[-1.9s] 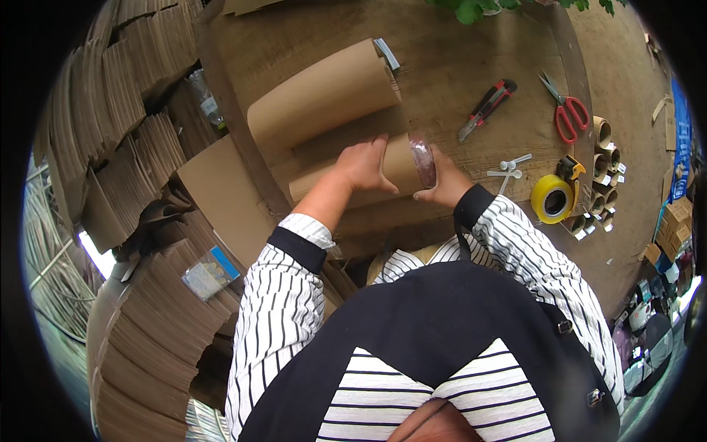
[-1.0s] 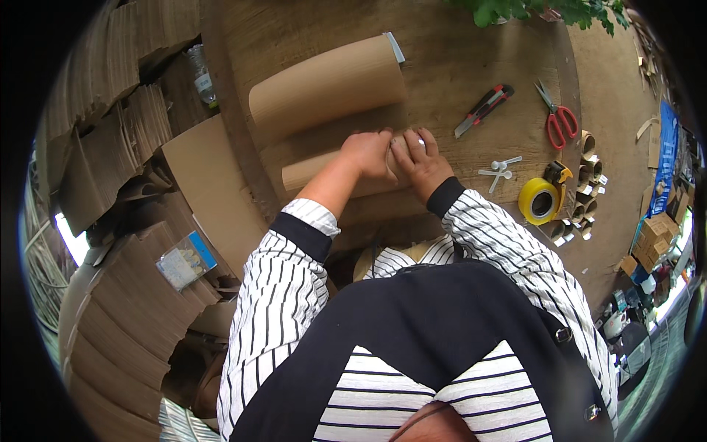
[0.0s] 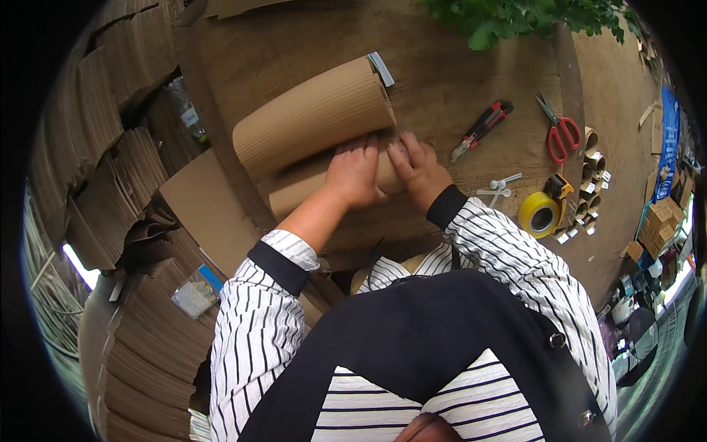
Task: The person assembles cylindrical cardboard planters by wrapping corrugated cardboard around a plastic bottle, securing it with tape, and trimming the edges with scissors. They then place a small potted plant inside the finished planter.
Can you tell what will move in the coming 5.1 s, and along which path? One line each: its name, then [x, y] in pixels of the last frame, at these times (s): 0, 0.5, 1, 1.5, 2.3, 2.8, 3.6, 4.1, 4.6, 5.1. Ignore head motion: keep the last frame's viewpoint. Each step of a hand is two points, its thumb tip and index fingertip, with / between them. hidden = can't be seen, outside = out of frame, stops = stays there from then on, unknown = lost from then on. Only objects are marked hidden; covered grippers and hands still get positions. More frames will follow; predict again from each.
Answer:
cardboard sleeve around plastic container: [342, 182] [337, 155] [353, 205] [340, 189] [342, 178] [357, 194] [401, 141] [397, 157] [389, 163] [379, 159]
curled corrugated cardboard sheet: [314, 116] [314, 116] [320, 146] [320, 128] stops
left hand: [384, 196]/[372, 139] [371, 163]/[376, 125] [390, 210]/[393, 165] [394, 198]/[379, 143] [380, 181]/[378, 140] [409, 208]/[406, 160] [441, 175]/[424, 134] [424, 186]/[405, 148] [415, 188]/[394, 155] [388, 199]/[371, 169]
right hand: [406, 172]/[390, 147] [396, 165]/[385, 112] [412, 201]/[397, 170] [408, 192]/[391, 144] [404, 181]/[390, 131] [422, 206]/[407, 156] [472, 163]/[445, 121] [436, 150]/[440, 130] [449, 171]/[422, 130] [463, 171]/[407, 116]

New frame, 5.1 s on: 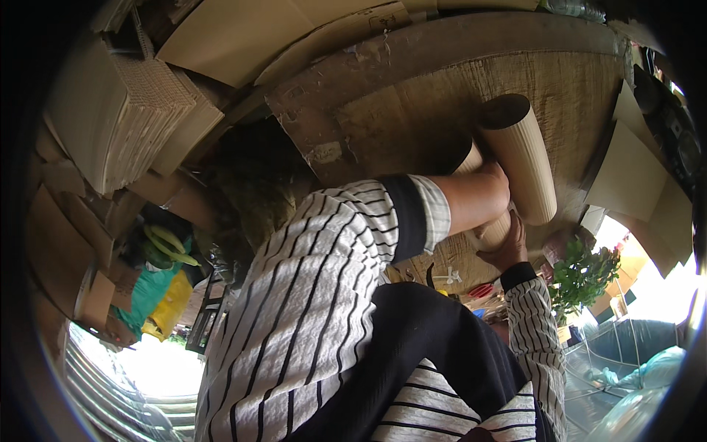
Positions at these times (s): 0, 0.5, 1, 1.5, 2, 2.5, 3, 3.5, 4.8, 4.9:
cardboard sleeve around plastic container: [475, 186] [473, 179] [476, 184] [476, 174] [449, 201] [445, 186] [429, 176] [414, 170] [435, 184] [437, 185]
curled corrugated cardboard sheet: [521, 157] [521, 157] [521, 157] [521, 157] [521, 157] [521, 157] [521, 157] [521, 157] [482, 106] [501, 95]
red and black utility knife: [495, 256] [495, 256] [495, 256] [495, 256] [495, 256] [486, 246] [506, 234] [459, 142] [493, 223] [493, 223]
left hand: [477, 228]/[483, 194] [505, 131]/[484, 135] [498, 150]/[502, 146] [480, 217]/[506, 200] [440, 225]/[488, 210] [427, 204]/[480, 191] [424, 202]/[466, 190] [440, 214]/[457, 205] [440, 207]/[469, 201] [440, 207]/[469, 201]
right hand: [478, 254]/[512, 210] [489, 249]/[509, 197] [499, 246]/[506, 194] [497, 243]/[497, 198] [457, 248]/[490, 217] [480, 234]/[488, 227] [483, 233]/[501, 219] [453, 146]/[441, 119] [558, 164]/[564, 155] [585, 163]/[592, 157]

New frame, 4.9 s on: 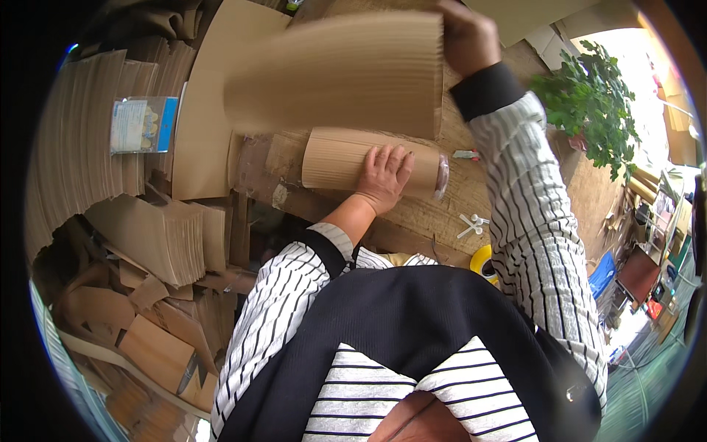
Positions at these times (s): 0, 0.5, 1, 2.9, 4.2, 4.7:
cardboard sleeve around plastic container: [373, 166] [371, 165] [367, 177] [370, 190] [372, 198] [370, 197]
curled corrugated cardboard sheet: [340, 75] [404, 28] stops
yellow tape dispenser: [483, 262] [483, 262] [483, 262] [481, 254] [446, 208] [448, 207]
left hand: [399, 179]/[408, 155] [407, 186]/[410, 155] [412, 149]/[407, 143] [386, 208]/[404, 177] [417, 218]/[431, 205] [414, 220]/[430, 206]
right hand: [427, 29]/[428, 18] [422, 195]/[424, 148] [415, 207]/[416, 169] [487, 256]/[503, 255] [446, 200]/[461, 182] [438, 197]/[455, 192]

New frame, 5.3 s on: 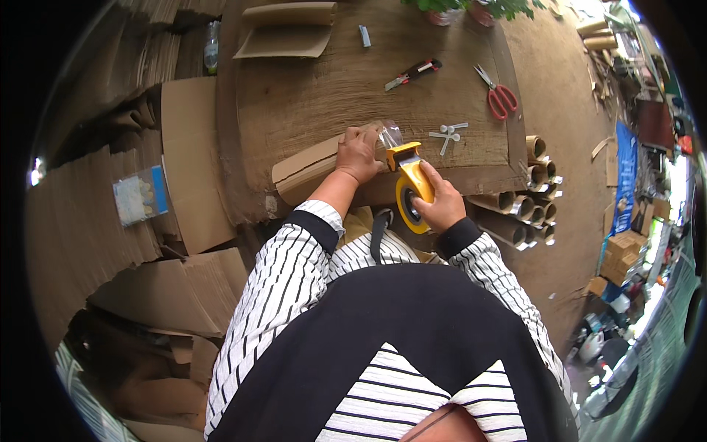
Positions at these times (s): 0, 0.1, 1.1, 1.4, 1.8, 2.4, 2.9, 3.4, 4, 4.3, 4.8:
cardboard sleeve around plastic container: [335, 164] [334, 161] [345, 150] [340, 147] [315, 110] [324, 104] [342, 146] [340, 134] [353, 131] [346, 112] [337, 100]
yellow tape dispenser: [412, 186] [405, 184] [404, 208] [392, 178] [367, 104] [392, 140] [400, 177] [399, 151] [400, 194] [394, 142] [401, 141]
left hand: [380, 163]/[378, 128] [379, 162]/[376, 126] [366, 154]/[364, 114] [357, 133]/[363, 107] [347, 115]/[347, 72] [344, 110]/[341, 65] [363, 145]/[374, 120] [374, 149]/[382, 104] [375, 140]/[382, 97] [365, 101]/[363, 64] [368, 112]/[368, 64]
right hand: [416, 199]/[422, 162] [410, 200]/[416, 165] [407, 235]/[412, 204] [392, 202]/[399, 172] [365, 133]/[376, 101] [397, 165]/[400, 134] [405, 204]/[412, 173] [394, 184]/[412, 153] [397, 220]/[410, 191] [390, 168]/[403, 141] [400, 173]/[415, 138]

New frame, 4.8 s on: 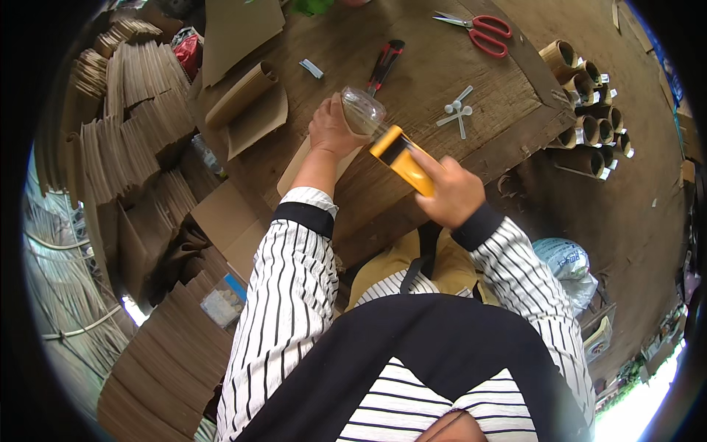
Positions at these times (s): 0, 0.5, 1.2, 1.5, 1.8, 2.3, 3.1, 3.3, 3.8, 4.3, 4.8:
cardboard sleeve around plastic container: [331, 144] [328, 135] [356, 201] [359, 197] [343, 185] [321, 173] [330, 164] [340, 184] [347, 205] stops
yellow tape dispenser: [402, 160] [385, 124] [393, 183] [457, 227] [401, 177] [382, 172] [403, 158] [445, 177] [378, 194] [441, 172] [421, 168]
left hand: [367, 135]/[335, 91] [352, 122]/[337, 84] [391, 190]/[357, 146] [393, 191]/[358, 145] [353, 164]/[338, 131] [354, 151]/[318, 116] [350, 153]/[336, 114] [386, 186]/[374, 139] [378, 213]/[347, 173] [368, 211]/[342, 171] [373, 213]/[351, 173]
right hand: [421, 192]/[414, 149] [405, 146]/[395, 118] [417, 212]/[403, 175] [472, 250]/[461, 216] [427, 199]/[411, 167] [406, 203]/[390, 163] [419, 172]/[413, 139] [457, 188]/[451, 145] [399, 191]/[387, 186] [462, 177]/[441, 169] [456, 169]/[423, 161]

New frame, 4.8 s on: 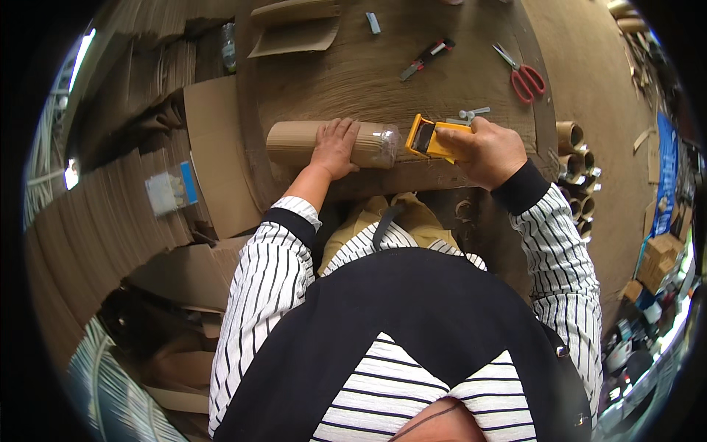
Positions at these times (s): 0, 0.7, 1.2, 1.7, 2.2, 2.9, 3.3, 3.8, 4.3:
cardboard sleeve around plastic container: [334, 144] [337, 140] [339, 138] [337, 134] [337, 116] [350, 102] [346, 114] [345, 166] [341, 164]
yellow tape dispenser: [436, 139] [387, 132] [422, 147] [428, 150] [429, 129] [405, 221] [373, 183] [401, 130] [434, 166]
left hand: [355, 166]/[357, 122] [371, 161]/[348, 119] [374, 160]/[371, 122] [369, 159]/[375, 128] [383, 146]/[392, 97] [388, 119]/[397, 84] [395, 143]/[400, 96] [380, 195]/[357, 143] [375, 189]/[378, 138]
right hand: [463, 155]/[441, 134] [416, 141]/[384, 111] [438, 160]/[423, 134] [443, 164]/[433, 140] [436, 133]/[433, 107] [409, 222]/[410, 197] [378, 186]/[375, 166] [416, 146]/[404, 119] [445, 175]/[433, 151]

